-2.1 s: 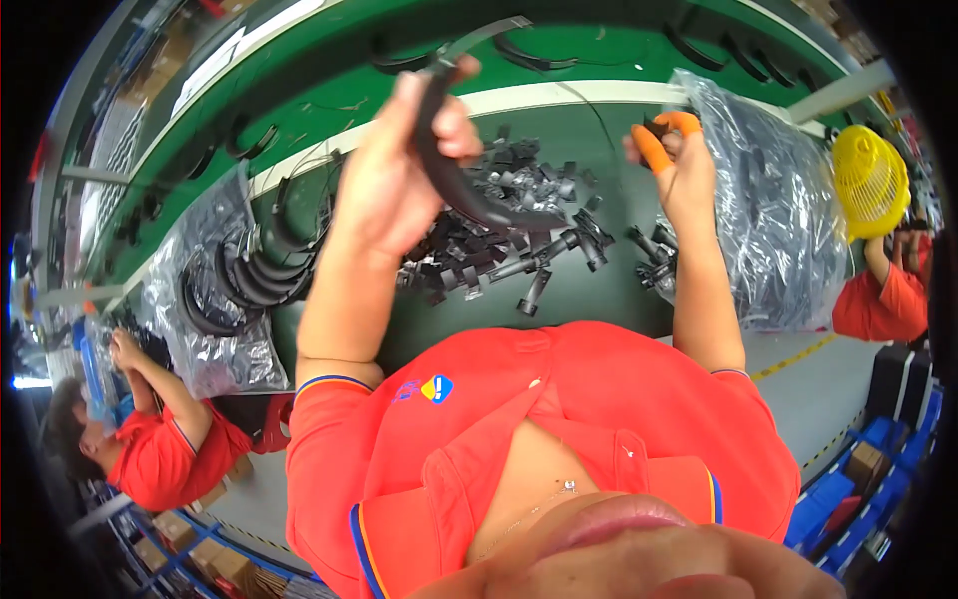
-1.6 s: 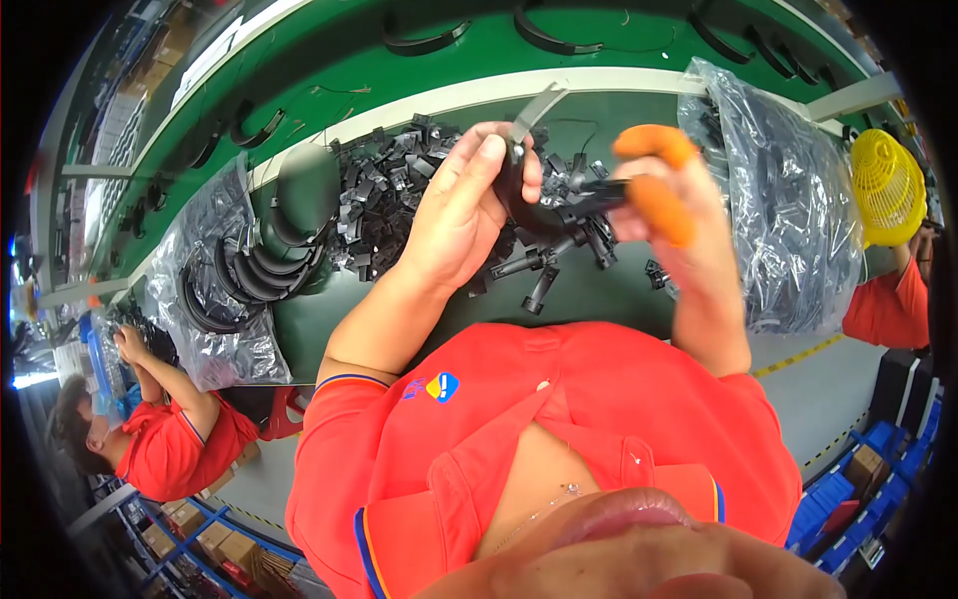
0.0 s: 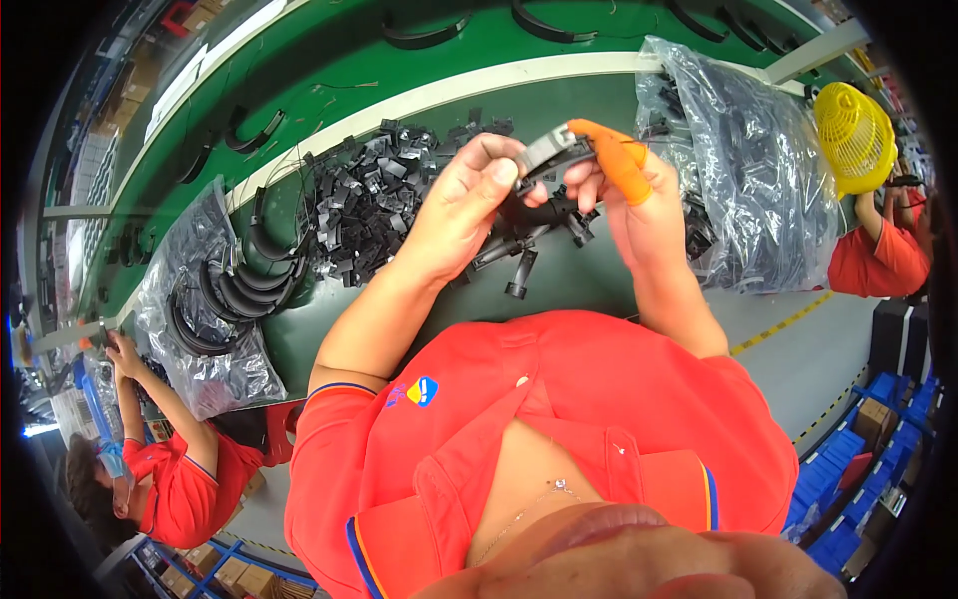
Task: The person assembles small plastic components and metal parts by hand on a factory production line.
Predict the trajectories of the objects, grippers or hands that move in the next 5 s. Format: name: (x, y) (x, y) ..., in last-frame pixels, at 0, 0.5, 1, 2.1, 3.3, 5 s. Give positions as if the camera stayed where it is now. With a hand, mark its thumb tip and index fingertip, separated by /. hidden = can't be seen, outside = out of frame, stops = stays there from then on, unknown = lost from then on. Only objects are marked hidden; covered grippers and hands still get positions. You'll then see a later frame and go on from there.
black headphone headband with metal ends: (516, 210) (499, 227) (543, 231) (546, 255) (436, 138) (544, 186)
curved black plastic slider piece: (557, 162) (535, 199) (575, 223) (574, 207) hidden hidden
left hand: (508, 159)/(526, 157) (514, 198)/(515, 208) (568, 245)/(571, 200) (546, 216)/(582, 220) (375, 91)/(410, 65) (552, 185)/(560, 161)
right hand: (610, 147)/(574, 134) (582, 172)/(531, 166) (596, 175)/(588, 169) (595, 171)/(580, 159) (589, 164)/(579, 151) (553, 166)/(538, 143)

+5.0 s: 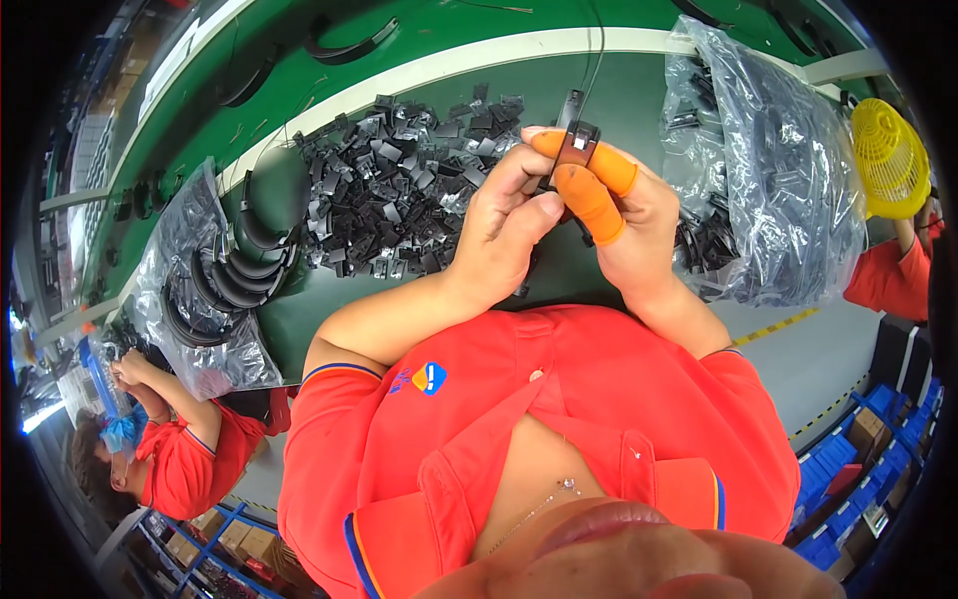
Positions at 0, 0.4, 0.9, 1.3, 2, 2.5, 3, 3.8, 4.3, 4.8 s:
black headphone headband with metal ends: (551, 187) (553, 199) (570, 227) (577, 205) (600, 204) (599, 74) outside stops
black headphone headband with metal ends: (250, 82) (250, 82) (250, 82) (250, 82) (250, 82) (250, 82) (250, 82) (250, 82) (218, 18) (372, 213)
left hand: (558, 196)/(572, 165) (556, 167)/(580, 156) (619, 275)/(615, 202) (632, 237)/(613, 213) (611, 220)/(623, 188) (580, 70)/(608, 46) (622, 166)/(630, 154) (314, 17)/(292, 35) outside (287, 108)/(362, 88)
right hand: (562, 173)/(546, 142) (548, 185)/(543, 134) (568, 240)/(565, 190) (579, 213)/(575, 175) (626, 205)/(606, 142) (757, 226)/(774, 206) (789, 236)/(793, 212) (681, 114)/(695, 103) (590, 81)/(593, 58) (587, 51)/(588, 33)

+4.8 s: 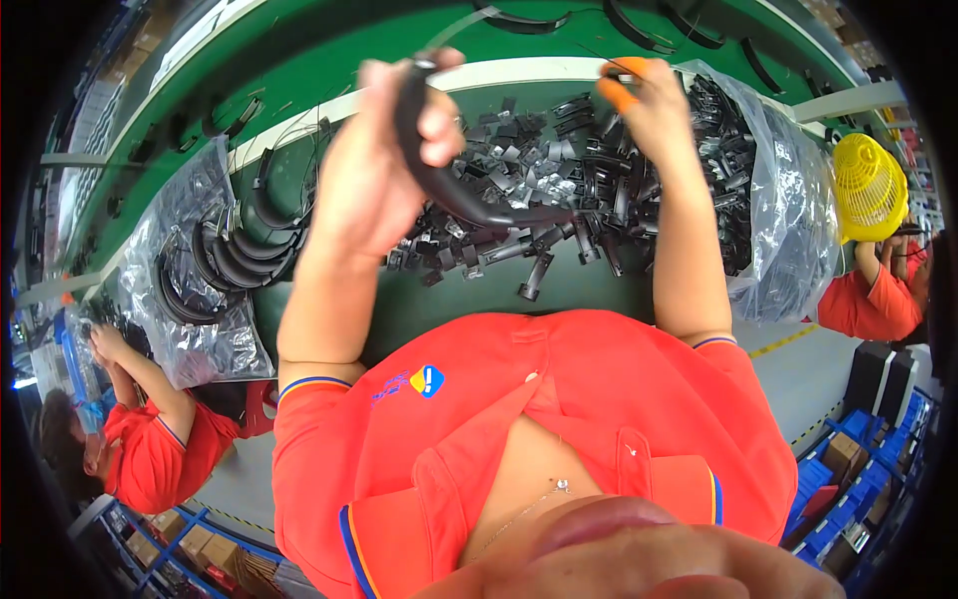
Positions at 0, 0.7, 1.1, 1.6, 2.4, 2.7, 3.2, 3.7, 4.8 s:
black headphone headband with metal ends: (437, 183) (560, 215) (565, 221) (561, 231) (555, 231) (547, 218) (554, 213) (559, 219) (488, 144)
curved black plastic slider piece: (623, 78) (587, 161) (585, 168) (593, 180) (589, 176) (586, 178) (587, 192) (589, 207) hidden
left hand: (379, 67)/(447, 69) (529, 142)/(554, 137) (546, 147)/(563, 135) (555, 160)/(575, 158) (553, 162)/(570, 168) (556, 161)/(568, 168) (588, 224)/(580, 195) (576, 232)/(591, 204) (475, 137)/(500, 93)
right hand: (613, 81)/(615, 65) (626, 150)/(607, 140) (617, 158)/(605, 140) (638, 166)/(601, 155) (637, 149)/(608, 150) (648, 166)/(595, 154) (602, 178)/(593, 174) (617, 168)/(602, 166) (623, 137)/(614, 105)

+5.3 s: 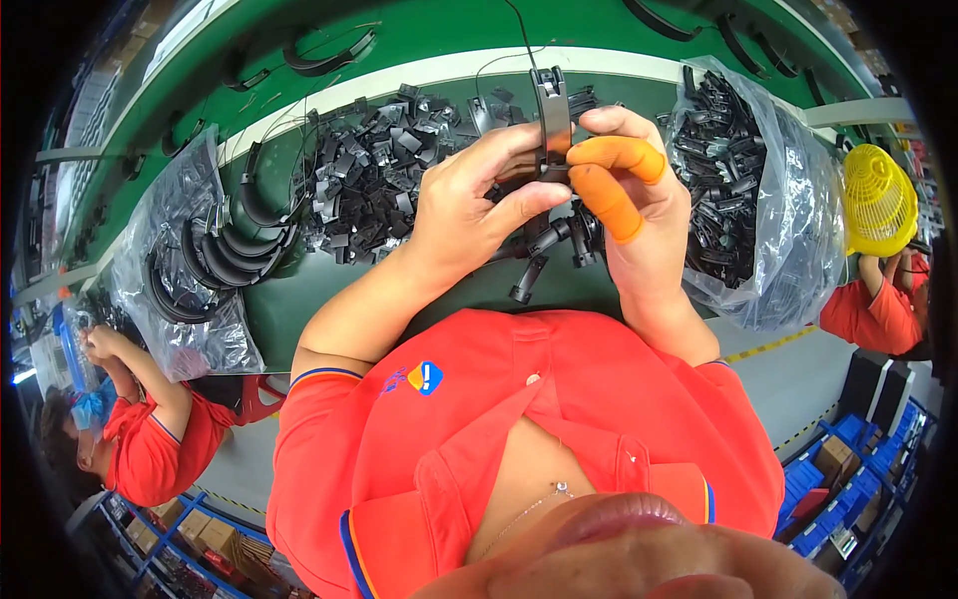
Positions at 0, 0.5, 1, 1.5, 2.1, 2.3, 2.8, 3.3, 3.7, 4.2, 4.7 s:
black headphone headband with metal ends: (531, 172) (582, 196) (587, 205) (589, 209) (599, 216) (596, 219) (601, 217) (594, 203) (614, 230) (603, 255) (607, 219)
left hand: (560, 190)/(552, 132) (587, 207)/(586, 165) (599, 200)/(610, 162) (599, 209)/(602, 178) (597, 222)/(601, 190) (599, 220)/(599, 187) (599, 229)/(595, 193) (590, 207)/(592, 204) (585, 214)/(607, 213) (622, 293)/(621, 229) (620, 266)/(623, 209)
right hand: (583, 176)/(587, 151) (581, 163)/(569, 136) (595, 170)/(577, 150) (601, 177)/(579, 157) (620, 172)/(600, 155) (625, 172)/(605, 157) (619, 186)/(603, 162) (616, 171)/(587, 131) (566, 246)/(558, 188) (572, 250)/(575, 204) (621, 196)/(606, 157)

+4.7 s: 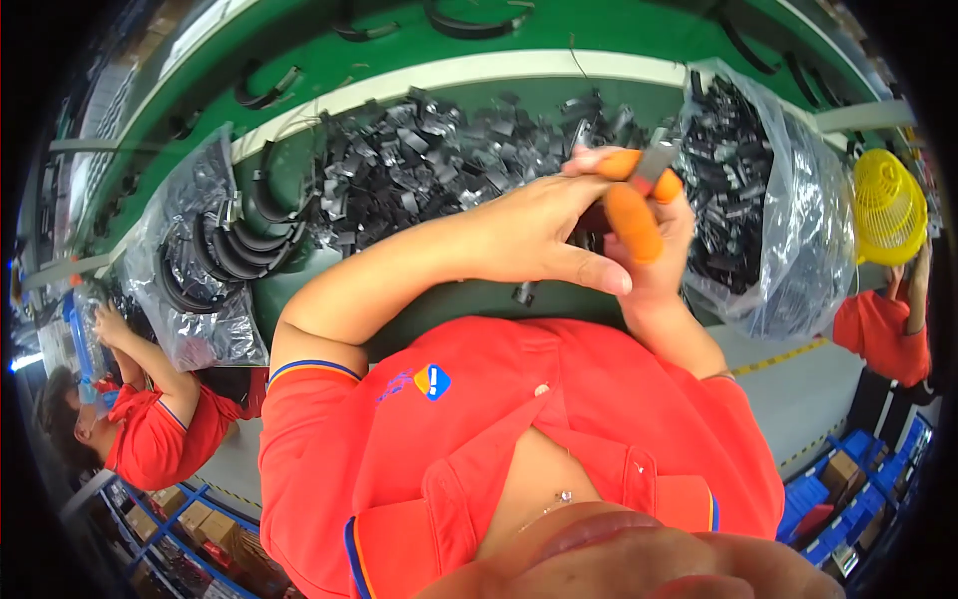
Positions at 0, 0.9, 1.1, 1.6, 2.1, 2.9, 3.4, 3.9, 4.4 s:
black headphone headband with metal ends: (599, 214) (677, 36) stops
black headphone headband with metal ends: (361, 33) (355, 33) outside (436, 174) (530, 236) (534, 238) (540, 243) (537, 221) (530, 236)
curved black plastic slider piece: hidden hidden hidden (691, 131) (583, 158) (585, 167) (587, 176) (580, 180) (584, 204)
left hand: (620, 267)/(624, 209) (346, 1)/(326, 7) outside (386, 64)/(470, 75) (511, 128)/(565, 123) (530, 141)/(564, 155) (540, 154)/(563, 165) (549, 166)/(565, 179) (565, 203)/(567, 215)
right hand: (618, 193)/(604, 155) (595, 109)/(587, 82) (585, 108)/(573, 83) (712, 127)/(709, 105) (622, 154)/(608, 132) (639, 146)/(609, 123) (642, 152)/(628, 142) (653, 167)/(608, 151) (642, 175)/(599, 171)

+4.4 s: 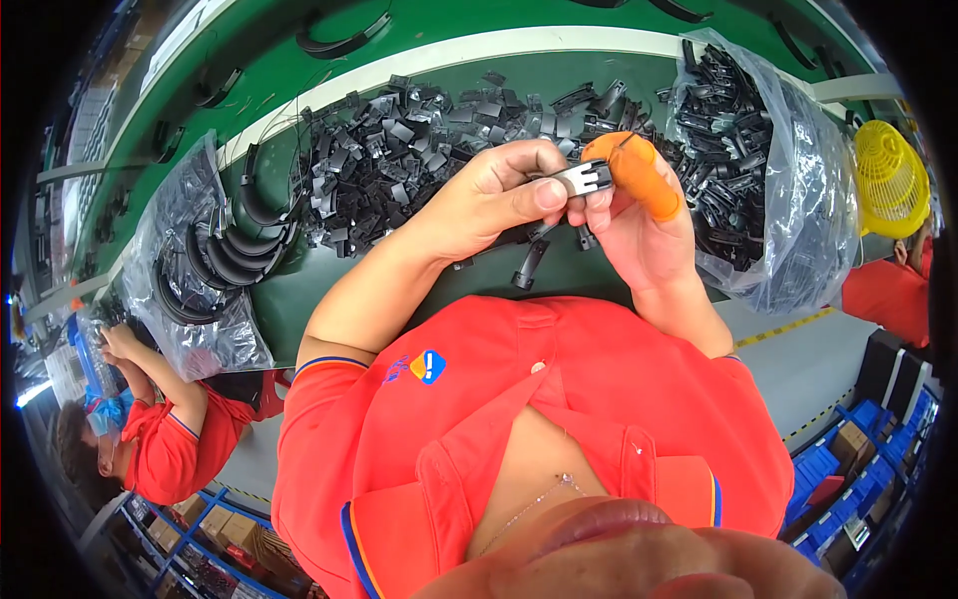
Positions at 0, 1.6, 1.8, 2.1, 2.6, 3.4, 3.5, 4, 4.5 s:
black headphone headband with metal ends: (524, 222) (296, 145) (329, 146) (456, 131) (523, 164) (544, 184) (549, 180) (579, 211) (581, 203)
small black plastic cover clip: hidden hidden hidden (570, 68) (547, 151) hidden hidden hidden hidden
left hand: (557, 186)/(561, 197) (151, 171)/(186, 70) (262, 132)/(306, 36) (487, 121)/(495, 70) (551, 172)/(544, 107) (560, 187)/(567, 153) (559, 179)/(572, 153) (620, 260)/(602, 186) (636, 241)/(624, 192)
right hand: (637, 153)/(592, 150) (480, 77)/(500, 58) (504, 76)/(513, 58) (574, 67)/(569, 49) (568, 155)/(574, 128) (569, 164)/(546, 129) (548, 178)/(539, 131) (557, 225)/(560, 178) (558, 213)/(566, 173)

